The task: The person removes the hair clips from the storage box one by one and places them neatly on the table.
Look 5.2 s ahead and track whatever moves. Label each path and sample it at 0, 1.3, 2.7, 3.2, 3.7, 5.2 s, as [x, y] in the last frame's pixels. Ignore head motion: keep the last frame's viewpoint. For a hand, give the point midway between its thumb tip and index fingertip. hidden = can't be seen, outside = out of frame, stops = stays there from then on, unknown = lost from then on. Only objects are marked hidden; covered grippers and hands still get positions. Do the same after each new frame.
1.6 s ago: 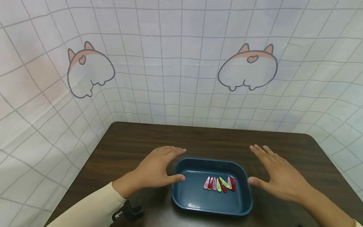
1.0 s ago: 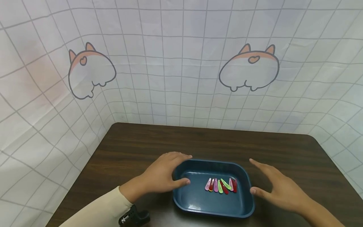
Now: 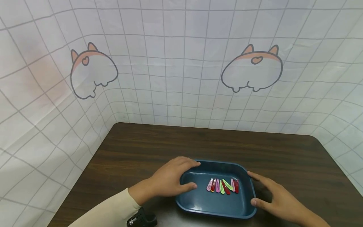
left hand: [198, 172] [210, 178] [211, 180] [210, 182] [210, 184] [209, 177]

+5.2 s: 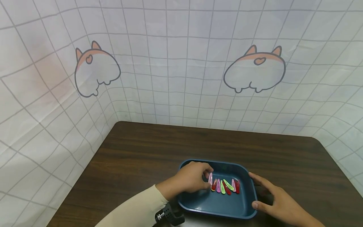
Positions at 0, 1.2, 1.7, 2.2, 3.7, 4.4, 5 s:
light pink hair clip: [210, 179] [198, 169] [193, 166] [187, 164] [170, 168] [167, 171] [167, 173]
left hand: [210, 177] [198, 167] [193, 164] [187, 163] [171, 165] [168, 168] [168, 171]

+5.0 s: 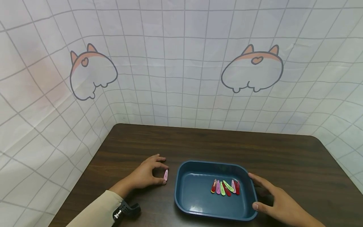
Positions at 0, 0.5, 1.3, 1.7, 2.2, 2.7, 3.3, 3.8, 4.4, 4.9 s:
left hand: [167, 173] [167, 173] [169, 165] [177, 162] [191, 168] [204, 173] [213, 176] [219, 177] [216, 179] [215, 180]

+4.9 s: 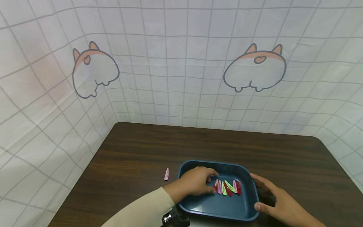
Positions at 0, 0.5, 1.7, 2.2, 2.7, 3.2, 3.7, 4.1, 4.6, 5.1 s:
red hair clip: [216, 185] [216, 185] [214, 188] [215, 186] [215, 184] [216, 181] [216, 178] [212, 177] [203, 174] [195, 172]
left hand: [215, 181] [215, 183] [215, 186] [215, 185] [215, 181] [215, 179] [215, 175] [212, 175] [204, 171] [196, 170]

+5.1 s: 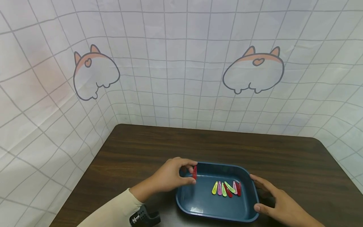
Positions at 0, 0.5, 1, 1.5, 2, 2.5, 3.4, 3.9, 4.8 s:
red hair clip: [195, 172] [187, 170] [179, 167] [172, 169] [166, 170] [163, 172] stops
left hand: [195, 171] [188, 168] [180, 165] [173, 166] [168, 167] [165, 169] [166, 172] [165, 172] [170, 164]

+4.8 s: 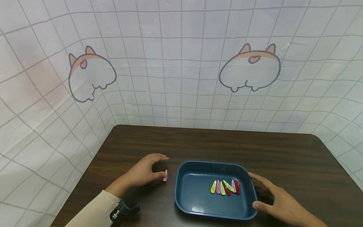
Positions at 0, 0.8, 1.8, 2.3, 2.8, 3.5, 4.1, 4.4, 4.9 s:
left hand: [168, 164] [183, 165] [200, 171] [208, 174] [214, 176] [215, 179] [213, 183] stops

